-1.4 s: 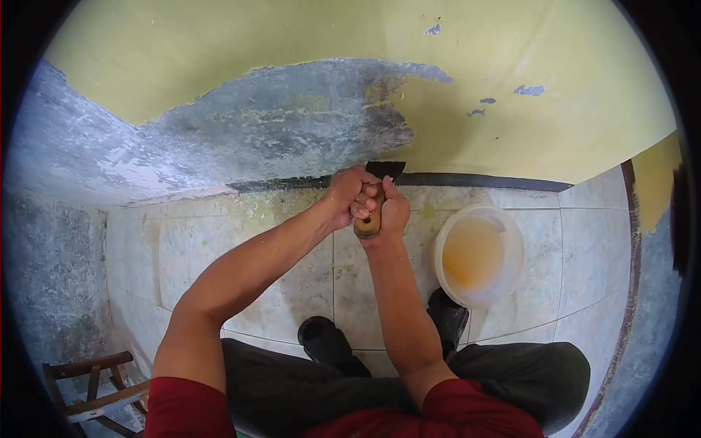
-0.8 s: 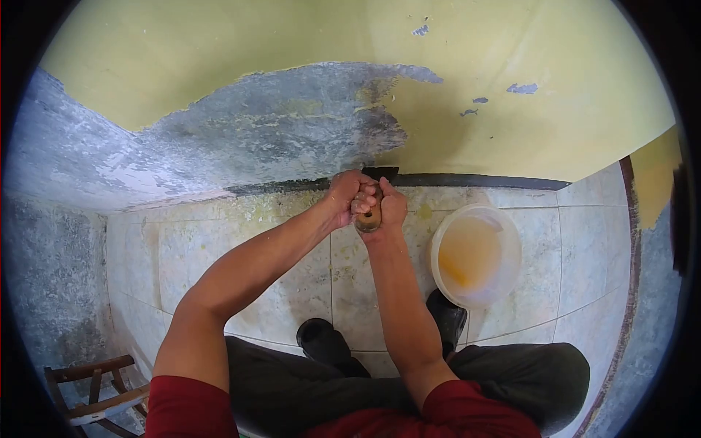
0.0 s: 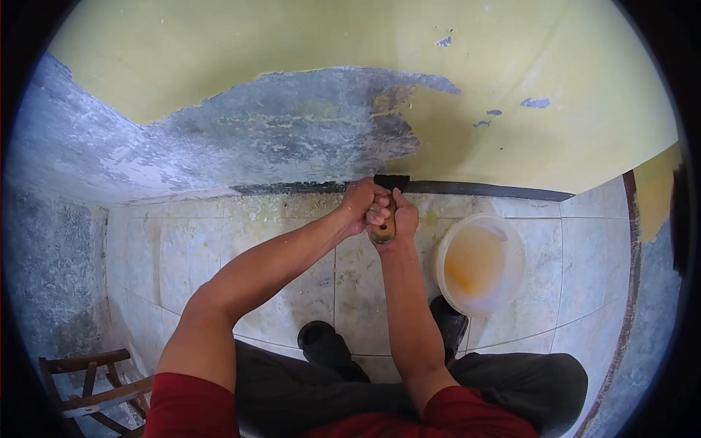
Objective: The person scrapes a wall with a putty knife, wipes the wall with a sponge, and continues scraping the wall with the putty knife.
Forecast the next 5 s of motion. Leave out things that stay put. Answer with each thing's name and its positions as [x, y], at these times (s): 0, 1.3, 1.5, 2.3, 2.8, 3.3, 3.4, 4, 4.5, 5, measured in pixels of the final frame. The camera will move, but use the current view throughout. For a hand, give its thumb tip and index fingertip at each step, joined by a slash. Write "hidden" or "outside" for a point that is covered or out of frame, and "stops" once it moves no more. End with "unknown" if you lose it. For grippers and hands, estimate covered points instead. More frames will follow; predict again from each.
putty knife with wooden handle: [387, 205] [391, 206] [386, 206] [332, 223] [343, 212] [339, 217] [342, 219] [352, 229] [361, 218] [379, 211]
left hand: [384, 187]/[384, 189] [388, 196]/[380, 187] [382, 193]/[382, 188] [257, 289]/[261, 258] [232, 386]/[232, 387] [232, 331]/[236, 331] [231, 325]/[235, 325] [226, 313]/[232, 305] [146, 254]/[162, 224] [374, 216]/[369, 218]
right hand: [396, 189]/[384, 191] [399, 190]/[390, 193] [394, 192]/[385, 195] [342, 205]/[328, 219] [349, 192]/[342, 211] [345, 204]/[338, 224] [350, 204]/[341, 225] [366, 211]/[345, 226] [373, 201]/[354, 209] [390, 200]/[378, 207]

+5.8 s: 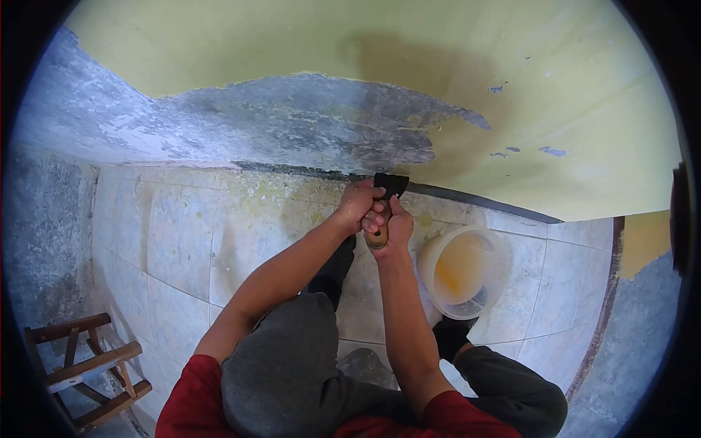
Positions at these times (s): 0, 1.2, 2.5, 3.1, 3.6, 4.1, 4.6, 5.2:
putty knife with wooden handle: [384, 206] [392, 204] [395, 208] [398, 208] [389, 209] [387, 205] [381, 204] [389, 208]
left hand: [382, 189]/[379, 190] [389, 183]/[391, 186] [390, 189]/[393, 187] [394, 189]/[392, 186] [385, 182]/[389, 183] [380, 179]/[386, 181] [374, 184]/[376, 183] [386, 184]/[383, 185]
right hand: [396, 196]/[382, 196] [403, 189]/[392, 195] [406, 199]/[392, 200] [410, 198]/[399, 206] [401, 199]/[386, 204] [399, 192]/[382, 197] [393, 194]/[379, 194] [400, 193]/[387, 198]

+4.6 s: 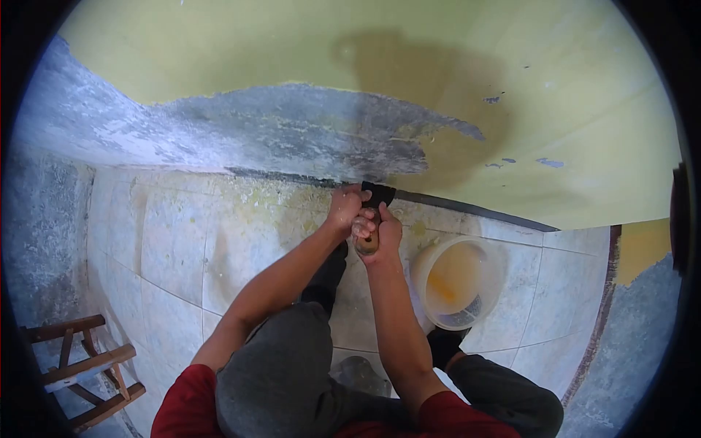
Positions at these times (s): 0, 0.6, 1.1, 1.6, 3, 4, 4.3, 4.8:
putty knife with wooden handle: [372, 214] [381, 218] [377, 217] [391, 219] [391, 222] [388, 220] [392, 220] [402, 221]
left hand: [366, 193]/[368, 193] [378, 194]/[375, 194] [373, 198]/[371, 202] [387, 191]/[385, 199] [393, 209]/[388, 217] [391, 206]/[386, 216] [393, 213]/[388, 214] [404, 203]/[400, 211]
right hand: [385, 204]/[371, 204] [392, 203]/[379, 208] [389, 205]/[376, 211] [407, 207]/[393, 217] [403, 210]/[394, 211] [400, 209]/[389, 210] [404, 212]/[394, 213] [411, 208]/[405, 209]

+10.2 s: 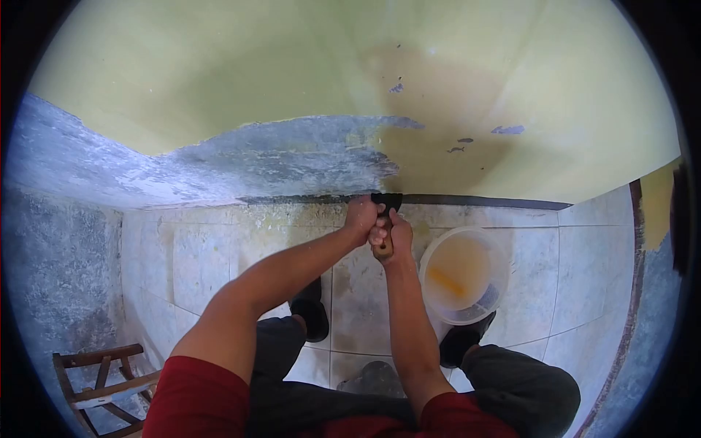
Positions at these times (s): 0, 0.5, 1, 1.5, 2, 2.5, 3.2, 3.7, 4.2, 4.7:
putty knife with wooden handle: [384, 222] [389, 222] [390, 221] [382, 221] [386, 215] [392, 215] [401, 256] [427, 278] [456, 293] [459, 299]
yellow sponge: [446, 283] [446, 283] [446, 283] [446, 283] [446, 283] [446, 283] [446, 283] [466, 280] [487, 276] [488, 276]
left hand: [380, 206]/[380, 209] [383, 206]/[386, 207] [386, 208]/[387, 206] [377, 203]/[376, 202] [377, 186]/[378, 190] [384, 193]/[383, 200] [388, 237]/[391, 239] [441, 261]/[433, 259] [462, 276]/[465, 273] [472, 295]/[472, 293]
right hand: [393, 208]/[383, 210] [396, 209]/[387, 210] [397, 206]/[386, 208] [393, 201]/[380, 205] [393, 195]/[380, 198] [402, 197]/[389, 204] [448, 265]/[452, 252] [435, 271]/[438, 263] [475, 271]/[483, 258] [480, 277]/[488, 259]

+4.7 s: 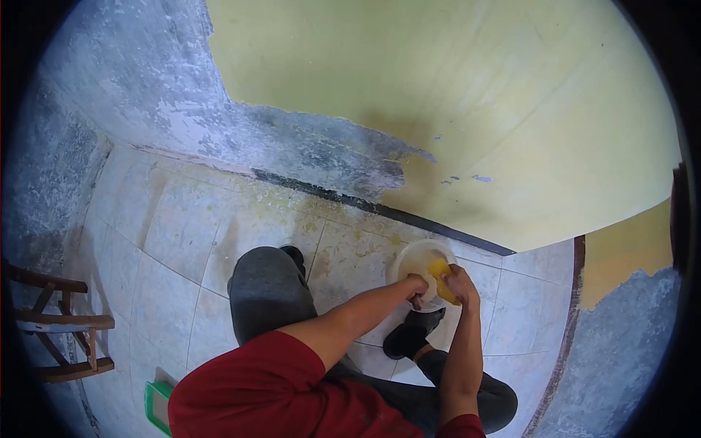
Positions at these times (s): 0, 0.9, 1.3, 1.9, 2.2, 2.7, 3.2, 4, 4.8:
putty knife with wooden handle: [416, 298] [421, 282] [424, 285] [421, 278] [412, 267] [400, 236] [393, 215] stops
yellow sponge: [444, 280] [412, 164] [385, 202] [462, 209] [429, 285] stops
left hand: [427, 296]/[427, 296] [422, 288]/[426, 257] [423, 289]/[428, 258] [428, 284]/[425, 264] [418, 264]/[416, 259] [398, 221]/[397, 226] [392, 198]/[385, 195] [393, 193]/[389, 199] [393, 197]/[390, 202]
right hand: [439, 278]/[445, 268] [407, 178]/[394, 162] [383, 218]/[378, 211] [460, 219]/[458, 203] [425, 275]/[431, 270] [401, 240]/[389, 244] [401, 211]/[392, 212] [395, 203]/[390, 206] [395, 210]/[390, 212]

